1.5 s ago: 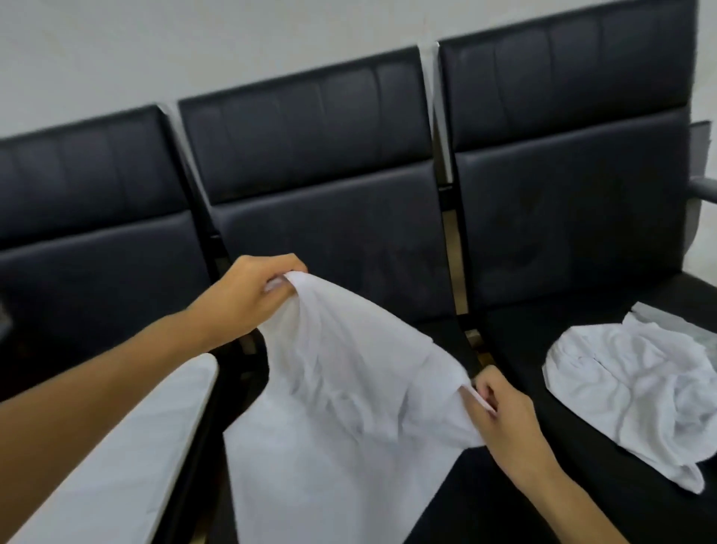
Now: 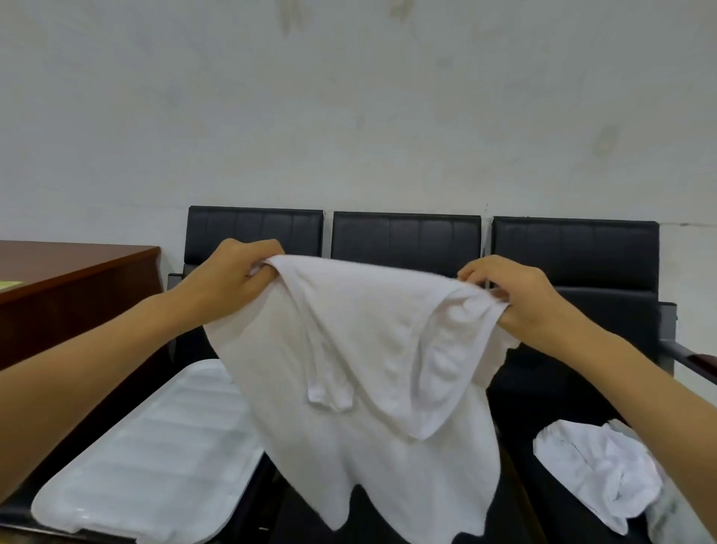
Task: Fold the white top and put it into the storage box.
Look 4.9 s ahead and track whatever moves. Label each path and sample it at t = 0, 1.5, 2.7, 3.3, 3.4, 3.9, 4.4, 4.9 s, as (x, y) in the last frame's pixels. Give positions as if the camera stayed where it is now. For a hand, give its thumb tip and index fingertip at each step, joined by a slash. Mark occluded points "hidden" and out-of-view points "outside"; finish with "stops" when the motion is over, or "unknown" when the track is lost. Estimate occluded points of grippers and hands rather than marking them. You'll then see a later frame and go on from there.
white tank top: (370, 387) (364, 404) (367, 414) (368, 403) (381, 389) (398, 392) (389, 487) (389, 486)
left hand: (278, 263)/(287, 271) (300, 284)/(301, 303) (310, 306)/(320, 320) (297, 307)/(301, 319) (296, 293)/(297, 306) (326, 280)/(320, 292) (353, 411)/(350, 394) (334, 414)/(331, 408)
right hand: (471, 305)/(464, 293) (471, 315)/(442, 286) (470, 380)/(490, 396) (501, 346)/(484, 341) (503, 325)/(496, 311) (512, 308)/(504, 314) (445, 427)/(443, 414) (451, 423)/(456, 409)

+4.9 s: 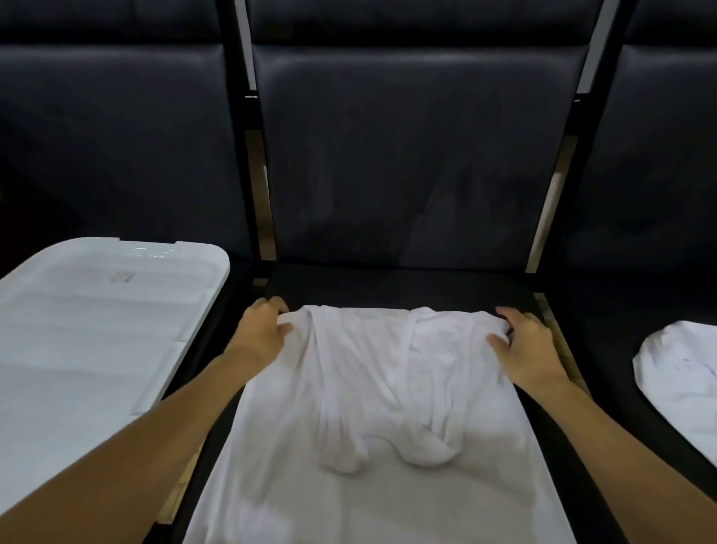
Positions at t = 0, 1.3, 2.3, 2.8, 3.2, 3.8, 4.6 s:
white tank top: (383, 437) (392, 437) (387, 451) outside outside outside (365, 316)
left hand: (290, 325)/(285, 314) (347, 300)/(345, 312) (386, 391)/(386, 357) (398, 325)/(391, 310) (317, 454)/(308, 464) (366, 412)/(381, 430) (202, 119)/(186, 146)
right hand: (491, 335)/(500, 310) (428, 297)/(408, 306) (423, 348)/(418, 307) (323, 361)/(331, 349) outside/(554, 83) (363, 492)/(363, 495) outside

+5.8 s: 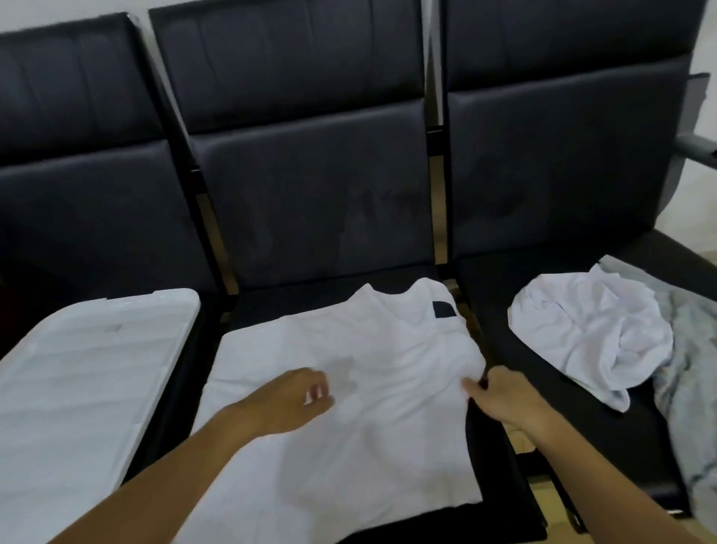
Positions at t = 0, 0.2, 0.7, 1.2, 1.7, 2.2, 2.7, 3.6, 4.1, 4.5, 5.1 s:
white tank top: (347, 421) (370, 403) (412, 360) (463, 350) (470, 356) (427, 363) (428, 357) (464, 359) (410, 353) (359, 370) (371, 376)
left hand: (332, 398)/(324, 404) (418, 343)/(421, 329) (466, 278)/(468, 284) (521, 260)/(521, 244) (530, 267)/(531, 264) (425, 324)/(425, 317) (399, 288)/(414, 291) (523, 279)/(524, 277) (419, 251)/(429, 255) (335, 311)/(347, 311) (395, 292)/(400, 289)
right hand: (463, 378)/(481, 395) (447, 357)/(461, 351) (528, 293)/(513, 293) (577, 315)/(599, 344) (610, 320)/(620, 332) (597, 339)/(598, 339) (603, 342)/(604, 340) (599, 342)/(608, 350) (499, 298)/(498, 304) (422, 364)/(432, 365) (449, 371)/(464, 369)

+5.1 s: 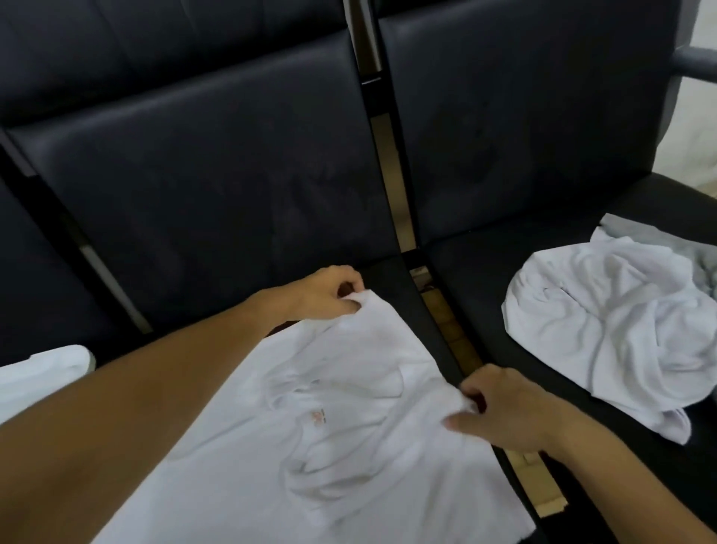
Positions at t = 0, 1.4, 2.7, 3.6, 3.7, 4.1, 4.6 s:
white tank top: (330, 449) hidden (219, 506) (359, 463) (368, 448) (259, 532) (286, 535)

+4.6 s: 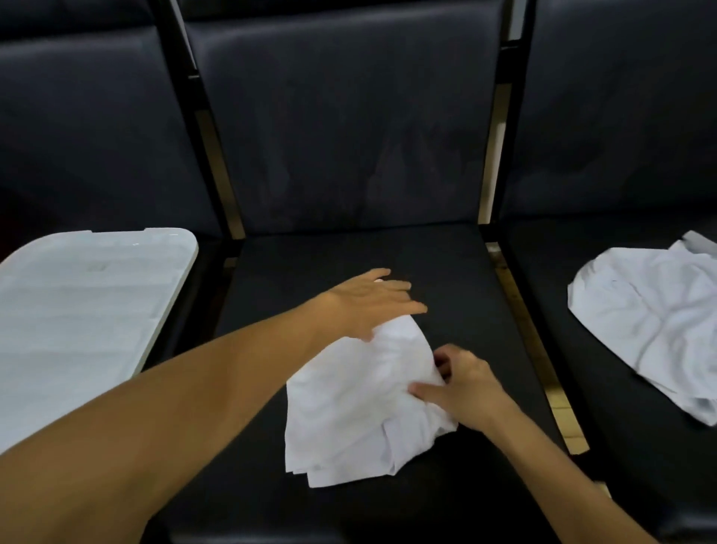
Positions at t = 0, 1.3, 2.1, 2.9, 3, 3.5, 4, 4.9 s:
white tank top: (361, 404) outside outside hidden hidden hidden hidden hidden
white tank top: (655, 320) (655, 320) (655, 320) (655, 320) (661, 304) (629, 282) (314, 384) outside
left hand: (368, 340)/(416, 312) outside outside (712, 400)/(710, 372) (702, 378)/(705, 378) (650, 235)/(668, 251) outside unknown
right hand: (408, 386)/(425, 366) outside outside outside outside (635, 314)/(675, 268) (383, 305)/(366, 325) (337, 442)/(357, 432)

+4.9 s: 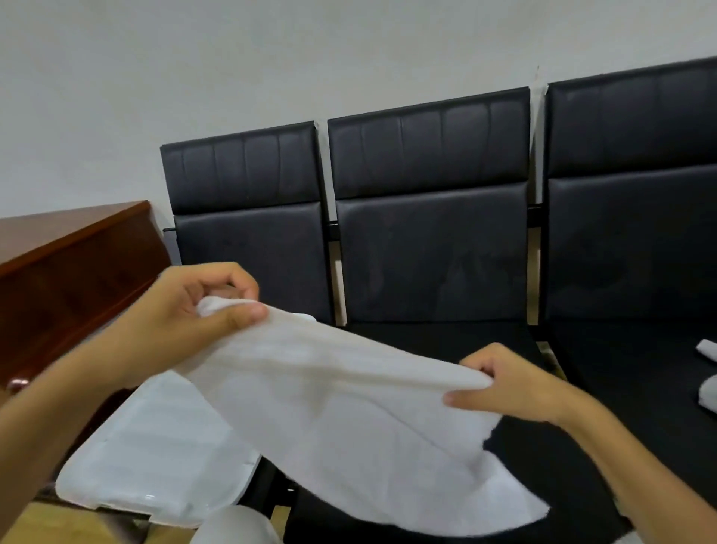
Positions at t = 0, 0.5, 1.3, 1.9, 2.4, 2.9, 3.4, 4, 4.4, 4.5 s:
white tank top: (364, 426) (394, 331) (434, 451) (477, 422) (484, 415) (523, 411) (537, 417) (543, 418) (529, 405) (516, 393)
left hand: (266, 321)/(262, 315) (262, 237)/(257, 241) (301, 476)/(324, 484) (515, 367)/(514, 346) (489, 346)/(481, 338) (603, 392)/(581, 382) (631, 370)/(623, 352) (645, 377)/(652, 367) (625, 349)/(632, 348) (588, 340)/(595, 340)
right hand: (444, 400)/(452, 402) (537, 225)/(546, 226) (515, 468)/(533, 479) (568, 395)/(582, 384) (621, 381)/(622, 383) (675, 380)/(658, 362) (715, 456)/(683, 440) (688, 463)/(702, 461) (702, 407)/(704, 410) (672, 388)/(668, 382)

